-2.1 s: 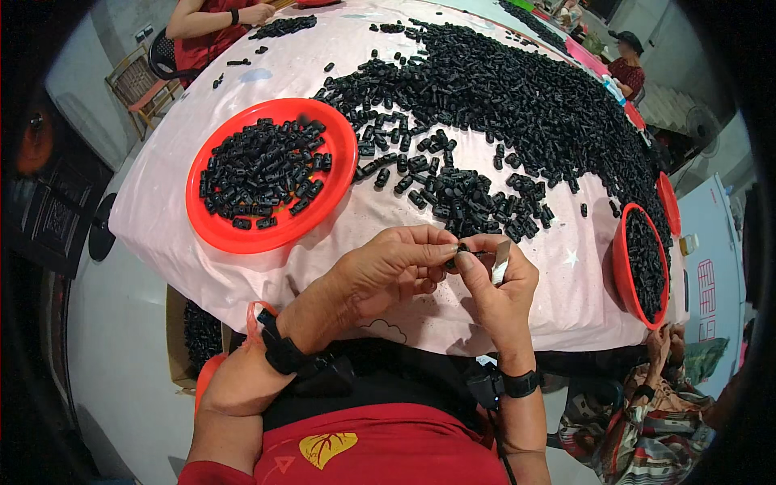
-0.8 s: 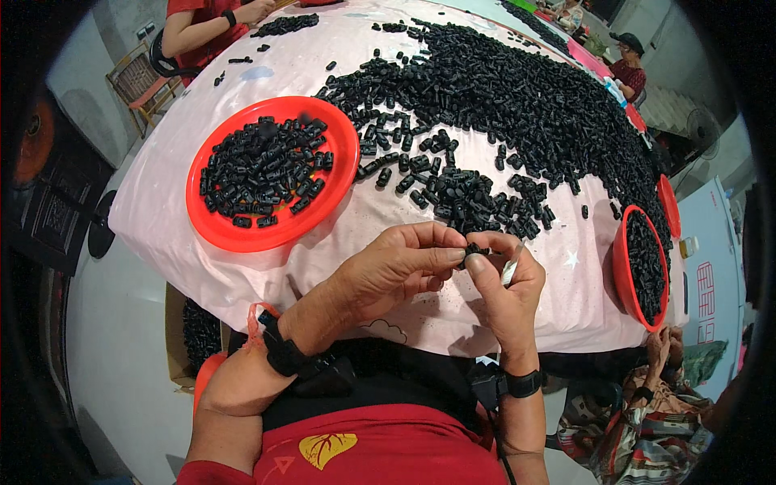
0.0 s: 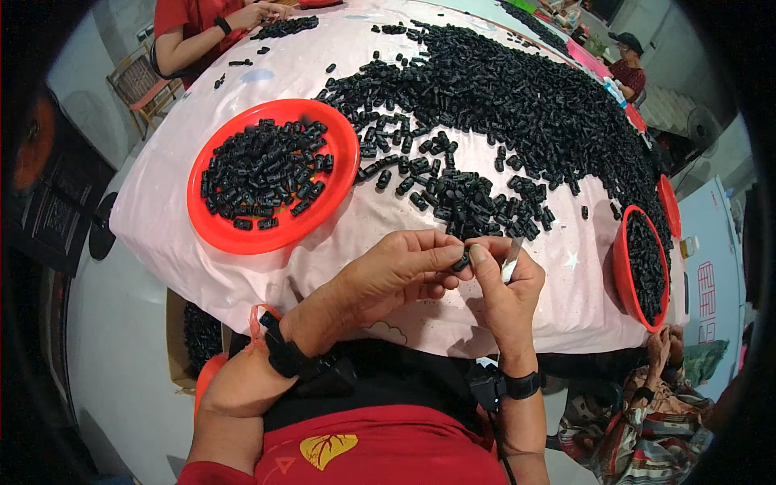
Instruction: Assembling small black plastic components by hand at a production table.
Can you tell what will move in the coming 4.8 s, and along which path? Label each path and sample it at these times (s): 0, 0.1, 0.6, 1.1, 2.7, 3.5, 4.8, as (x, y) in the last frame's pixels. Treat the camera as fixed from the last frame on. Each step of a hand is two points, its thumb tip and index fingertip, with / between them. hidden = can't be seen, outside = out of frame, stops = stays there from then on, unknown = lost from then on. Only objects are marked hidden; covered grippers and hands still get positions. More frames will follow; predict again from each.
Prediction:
small black plastic component: (462, 259) (463, 261) (462, 261) (458, 264) (451, 236) (463, 251) (462, 253)
left hand: (456, 248)/(464, 253) (456, 248)/(464, 255) (453, 248)/(460, 258) (455, 249)/(462, 263) (447, 239)/(463, 225) (456, 256)/(466, 238) (455, 245)/(459, 246)
right hand: (480, 250)/(473, 243) (479, 250)/(473, 242) (463, 260)/(464, 244) (469, 258)/(466, 246) (470, 250)/(466, 246) (462, 262)/(464, 248) (474, 252)/(472, 243)

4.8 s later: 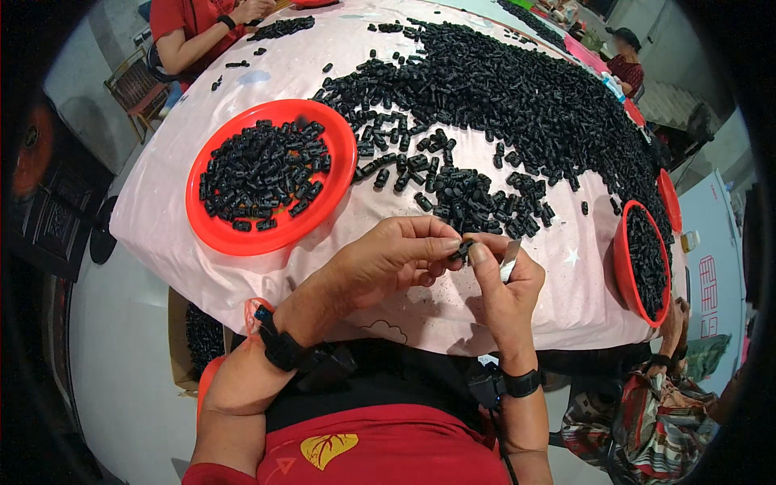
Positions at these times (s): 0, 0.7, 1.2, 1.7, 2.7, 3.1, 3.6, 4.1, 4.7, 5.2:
metal blade with white-wrapped grip: (508, 261) (509, 259) (504, 260) (485, 260) (476, 262) stops
right hand: (473, 250)/(471, 240) (471, 251)/(467, 240) (472, 250)/(465, 241) (446, 271)/(463, 266) (438, 273)/(460, 266) stops

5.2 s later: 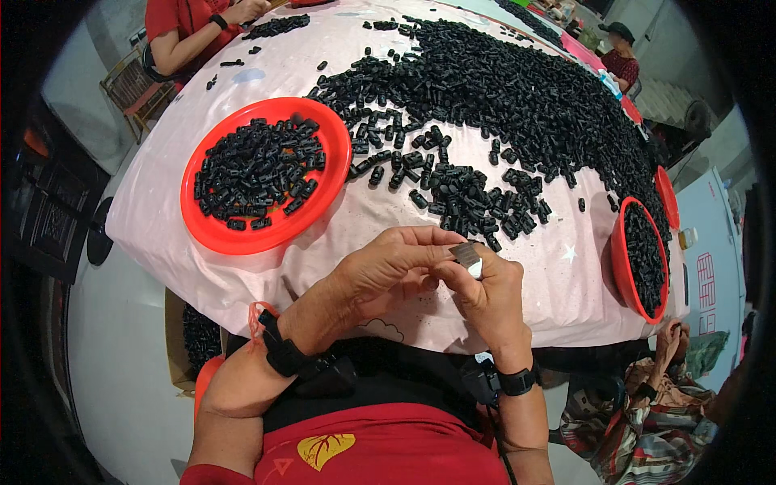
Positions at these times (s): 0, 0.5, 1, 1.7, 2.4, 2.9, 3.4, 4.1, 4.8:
small black plastic component: (456, 257) (456, 255) (456, 241) (456, 250) (457, 258) (457, 258) (456, 261) stops
metal blade with white-wrapped grip: (469, 259) (493, 262) (498, 257) (475, 256) (472, 258) stops
right hand: (437, 266)/(452, 263) (460, 255)/(461, 243) (464, 248)/(464, 249) (441, 266)/(456, 262) (436, 270)/(456, 263) (436, 271)/(457, 266) (435, 271)/(456, 267) (429, 280)/(456, 273) (432, 277)/(454, 272)

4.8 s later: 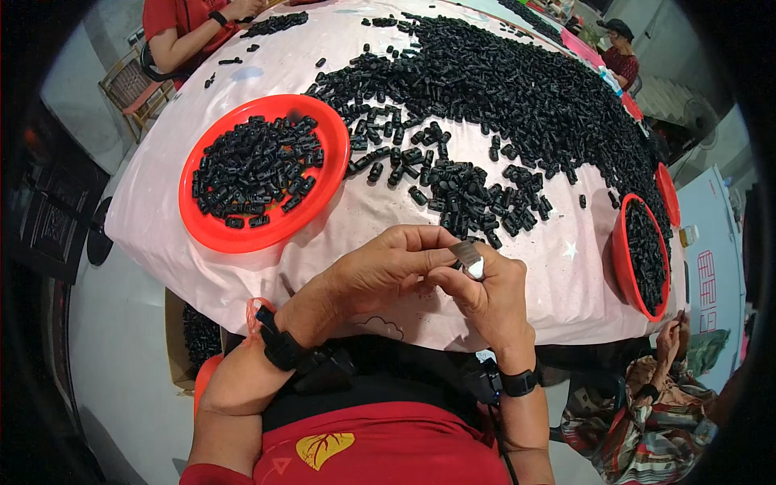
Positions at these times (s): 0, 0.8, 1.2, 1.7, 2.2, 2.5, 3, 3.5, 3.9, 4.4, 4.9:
small black plastic component: (457, 262) (453, 258) (458, 257) (454, 253) (458, 239) (455, 243) (458, 255) stops
metal blade with white-wrapped grip: (470, 258) (467, 262) (470, 258) (492, 262) (500, 262) (484, 256) (476, 257) (475, 259) (473, 260) (473, 259) (467, 261)
left hand: (453, 254)/(463, 255) (452, 255)/(460, 253) (453, 253)/(463, 254) (449, 237)/(458, 237) (447, 237)/(460, 231) (447, 240)/(459, 236) (453, 247)/(466, 247) stops
right hand: (432, 274)/(454, 269) (435, 267)/(445, 269) (439, 265)/(444, 265) (458, 255)/(464, 241) (463, 250)/(465, 252) (449, 261)/(459, 256) (441, 267)/(452, 257) (439, 268)/(450, 263) stops

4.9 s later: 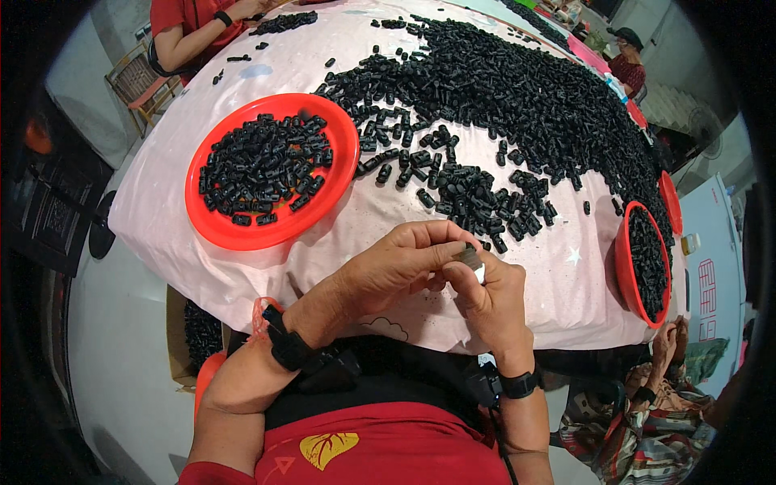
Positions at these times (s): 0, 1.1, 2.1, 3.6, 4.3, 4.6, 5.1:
small black plastic component: (464, 255) (465, 262) (467, 260) (480, 251) (465, 249) (465, 255) (469, 256)
metal blade with white-wrapped grip: (474, 264) (518, 259) (482, 261) (523, 253) (504, 268) (490, 263) (487, 259)
left hand: (461, 249)/(476, 249) (467, 245)/(477, 243) (461, 252)/(473, 247) (471, 251)/(481, 242) (459, 231)/(473, 241) (462, 235)/(477, 246) (464, 248)/(484, 240)
right hand: (442, 269)/(454, 266) (479, 249)/(476, 253) (444, 270)/(460, 269) (493, 241)/(484, 254) (463, 260)/(474, 261) (452, 266)/(463, 257) (453, 263)/(463, 246)

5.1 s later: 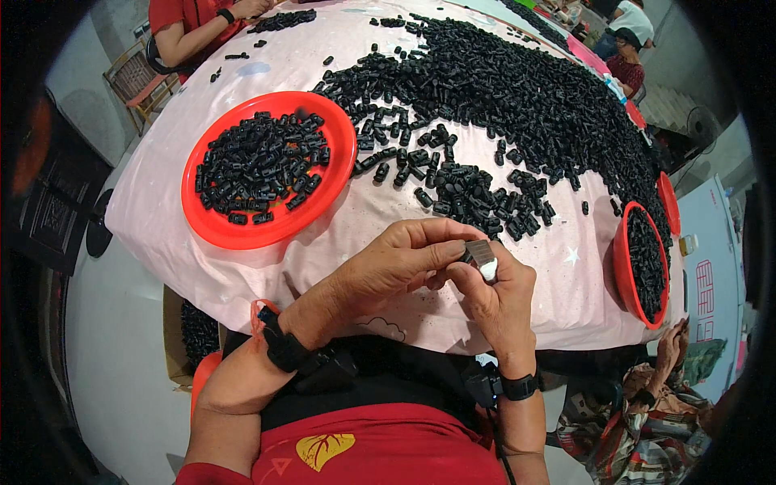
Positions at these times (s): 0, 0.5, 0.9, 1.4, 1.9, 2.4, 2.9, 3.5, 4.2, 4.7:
metal blade with white-wrapped grip: (484, 259) (481, 261) (481, 261) (478, 261) (479, 259) (475, 261) (477, 261) (504, 261) (513, 255) (488, 256)
left hand: (461, 248)/(481, 240) (459, 249)/(476, 243) (459, 249)/(475, 245) (458, 249)/(474, 247) (458, 252)/(472, 246) (458, 252)/(473, 248) (459, 251)/(474, 247) (459, 246)/(469, 236) (460, 243)/(469, 231) (452, 232)/(465, 235)
right hand: (450, 263)/(460, 246) (447, 266)/(459, 259) (445, 268)/(457, 261) (444, 269)/(456, 263) (445, 268)/(458, 260) (443, 269)/(455, 265) (445, 267)/(455, 258) (464, 251)/(468, 248) (481, 242)/(474, 241) (458, 256)/(458, 253)

